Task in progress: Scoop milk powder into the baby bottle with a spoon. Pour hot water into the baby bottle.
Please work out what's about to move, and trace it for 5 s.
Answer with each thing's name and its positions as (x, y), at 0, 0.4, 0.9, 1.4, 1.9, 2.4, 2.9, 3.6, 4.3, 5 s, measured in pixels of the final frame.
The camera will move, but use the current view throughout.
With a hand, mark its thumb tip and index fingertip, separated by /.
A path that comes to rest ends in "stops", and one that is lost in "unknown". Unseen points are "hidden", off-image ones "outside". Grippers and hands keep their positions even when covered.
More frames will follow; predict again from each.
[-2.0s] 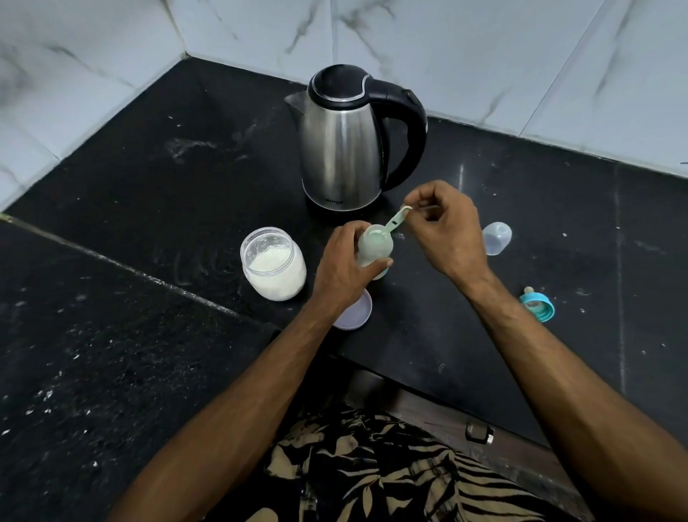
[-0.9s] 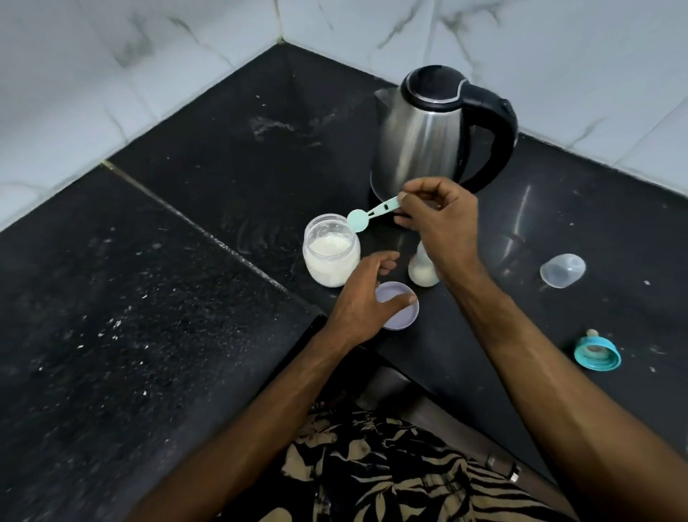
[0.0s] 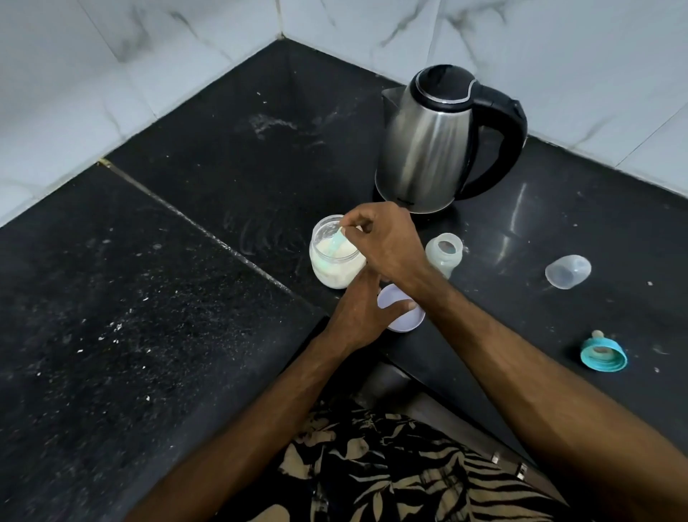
clear baby bottle: (443, 255) (443, 255) (443, 255) (462, 245) (472, 230) (469, 224) (466, 220) (466, 219) (453, 196) (450, 189)
steel electric kettle with black handle: (431, 144) (431, 144) (431, 144) (431, 144) (431, 144) (433, 143) (436, 145) (524, 149) (546, 195) (538, 204)
left hand: (413, 299)/(387, 264) (418, 290)/(397, 259) (438, 279)/(416, 233) (458, 272)/(440, 226) (459, 268)/(451, 229) (456, 266)/(447, 230) (456, 266)/(443, 229) (455, 264)/(440, 230) (444, 234)/(425, 202) (445, 227)/(424, 194)
right hand: (346, 225)/(341, 223) (362, 214)/(354, 209) (483, 164)/(481, 168) (528, 133)/(535, 133) (509, 101)/(496, 125) (488, 106)/(499, 149) (492, 110)/(499, 153) (633, 101)/(622, 160) (646, 151)/(657, 199) (630, 158)/(646, 205)

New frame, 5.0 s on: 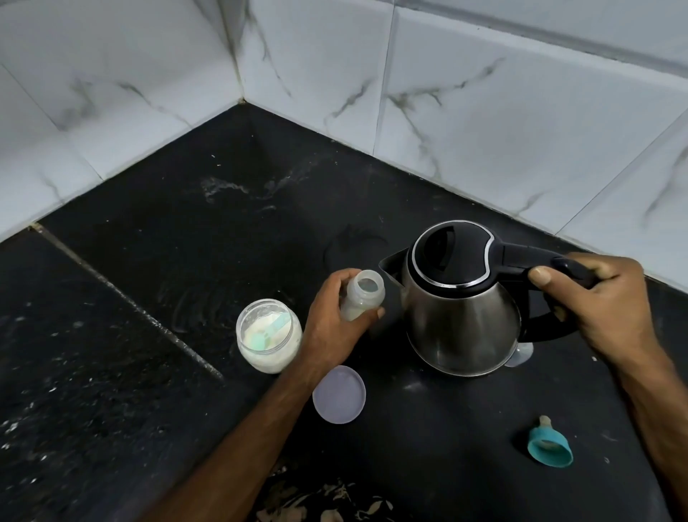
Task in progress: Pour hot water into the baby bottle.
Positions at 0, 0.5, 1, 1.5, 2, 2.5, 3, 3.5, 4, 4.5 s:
right hand: (536, 269)/(565, 304) (529, 265)/(551, 293) (519, 264)/(538, 281) (515, 262)/(535, 277) (522, 257)/(537, 274) (518, 263)/(540, 275) stops

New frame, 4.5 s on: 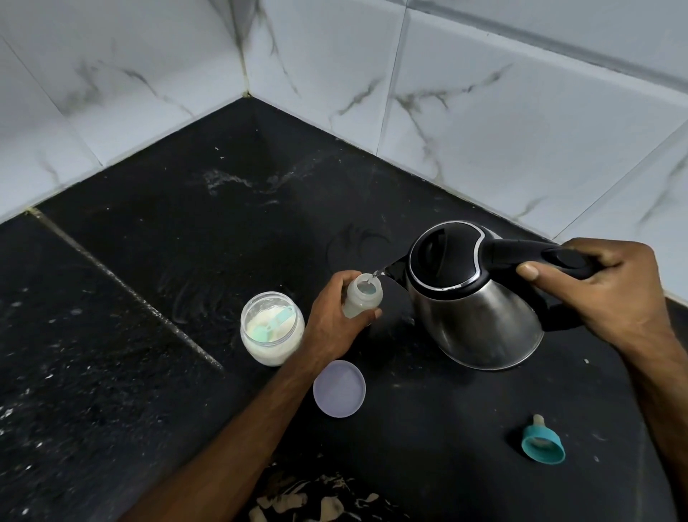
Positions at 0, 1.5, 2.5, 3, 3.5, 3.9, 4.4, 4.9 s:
clear baby bottle: (362, 297) (362, 299) (363, 299) (367, 297) (365, 306) (366, 315) stops
steel electric kettle with black handle: (466, 297) (468, 301) (468, 302) (469, 302) (459, 265) (413, 236) (378, 215) (375, 217)
left hand: (381, 309)/(361, 275) (380, 312)/(361, 277) (382, 312)/(363, 278) (384, 310)/(365, 275) (382, 320)/(364, 287) (383, 328)/(369, 295) stops
right hand: (526, 261)/(545, 276) (533, 257)/(546, 277) (528, 266)/(549, 280) (535, 257)/(557, 288) (554, 223)/(538, 278) (491, 194)/(484, 247) (442, 175)/(438, 224) (436, 182)/(435, 229)

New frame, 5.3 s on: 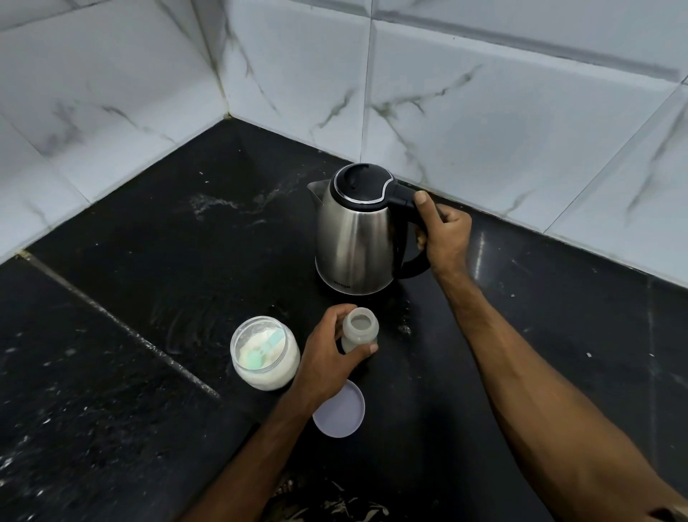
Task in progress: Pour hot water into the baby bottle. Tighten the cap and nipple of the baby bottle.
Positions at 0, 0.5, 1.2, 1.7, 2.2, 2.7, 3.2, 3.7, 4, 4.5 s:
clear baby bottle: (359, 332) (359, 333) (394, 360) (421, 379) (421, 380) (420, 381) (417, 388) stops
teal screw ring with nipple: (546, 450) (546, 450) (546, 450) (546, 450) (532, 430) (436, 358) (433, 381) stops
left hand: (376, 347)/(358, 310) (376, 347)/(361, 315) (409, 376)/(398, 338) (434, 400)/(428, 359) (434, 402)/(426, 357) stops
right hand: (418, 193)/(421, 238) (425, 201)/(430, 204) (428, 327)/(439, 322) (521, 394)/(553, 392) (517, 406)/(538, 401) (425, 353)/(444, 317) (413, 385)/(432, 336) (413, 386)/(433, 336) (412, 390)/(439, 338) (436, 381)/(451, 370)

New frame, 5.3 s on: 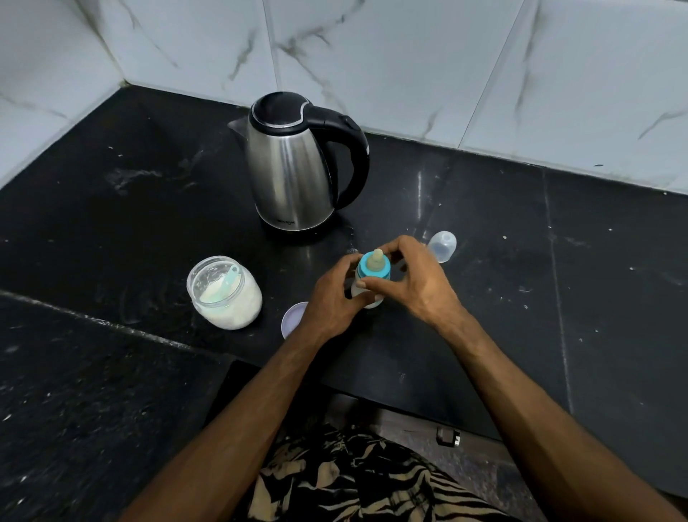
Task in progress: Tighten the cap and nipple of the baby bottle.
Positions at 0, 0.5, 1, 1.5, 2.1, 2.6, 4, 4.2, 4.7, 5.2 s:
clear dome bottle cap: (442, 246) (442, 246) (442, 246) (442, 246) (442, 246) (442, 246) (442, 246) (444, 243) (412, 222) (375, 260)
right hand: (362, 282)/(378, 256) (360, 287)/(378, 246) (366, 290)/(368, 238) (374, 283)/(367, 240) (355, 284)/(372, 256) (360, 284)/(369, 251) (418, 235)/(420, 225) (431, 244)/(447, 223) (401, 228)/(423, 200) (363, 282)/(372, 241)

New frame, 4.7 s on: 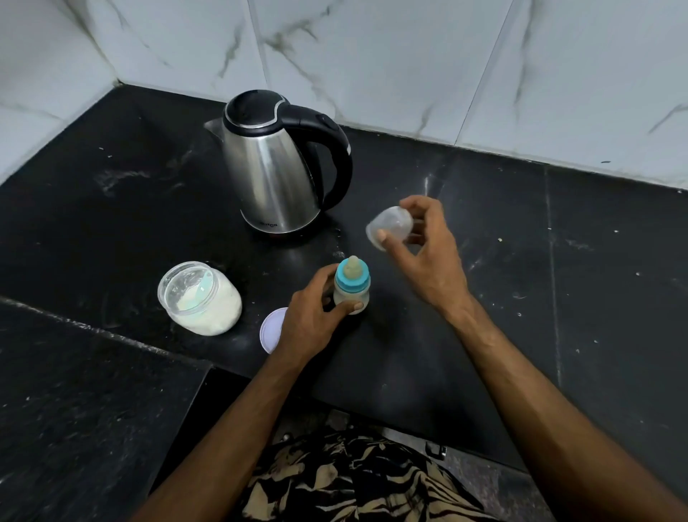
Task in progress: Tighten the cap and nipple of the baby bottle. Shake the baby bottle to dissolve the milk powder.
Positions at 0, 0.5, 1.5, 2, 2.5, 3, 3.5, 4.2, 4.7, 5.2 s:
clear baby bottle: (351, 293) (351, 293) (350, 292) (349, 294) (350, 274) (332, 249) (319, 248) (307, 271) (312, 242) (321, 243)
teal screw ring with nipple: (353, 273) (353, 277) (351, 278) (351, 278) (371, 244) (356, 214) (340, 208) (319, 230) (330, 204) (345, 205)
clear dome bottle cap: (389, 227) (351, 267) (348, 268) (349, 267) (376, 231) (361, 202) (342, 194) (316, 213) (330, 187) (348, 191)
left hand: (361, 303)/(350, 264) (354, 296)/(345, 266) (340, 297)/(343, 267) (338, 309)/(341, 266) (313, 315)/(299, 285) (297, 313)/(285, 287) (291, 310)/(284, 288) stops
right hand: (379, 233)/(402, 203) (341, 289)/(349, 246) (334, 293)/(355, 244) (331, 297)/(360, 243) (345, 265)/(397, 209) (336, 226)/(374, 189) (318, 227)/(356, 183) (301, 250)/(334, 196) (310, 223)/(347, 177) (319, 224)/(358, 185)

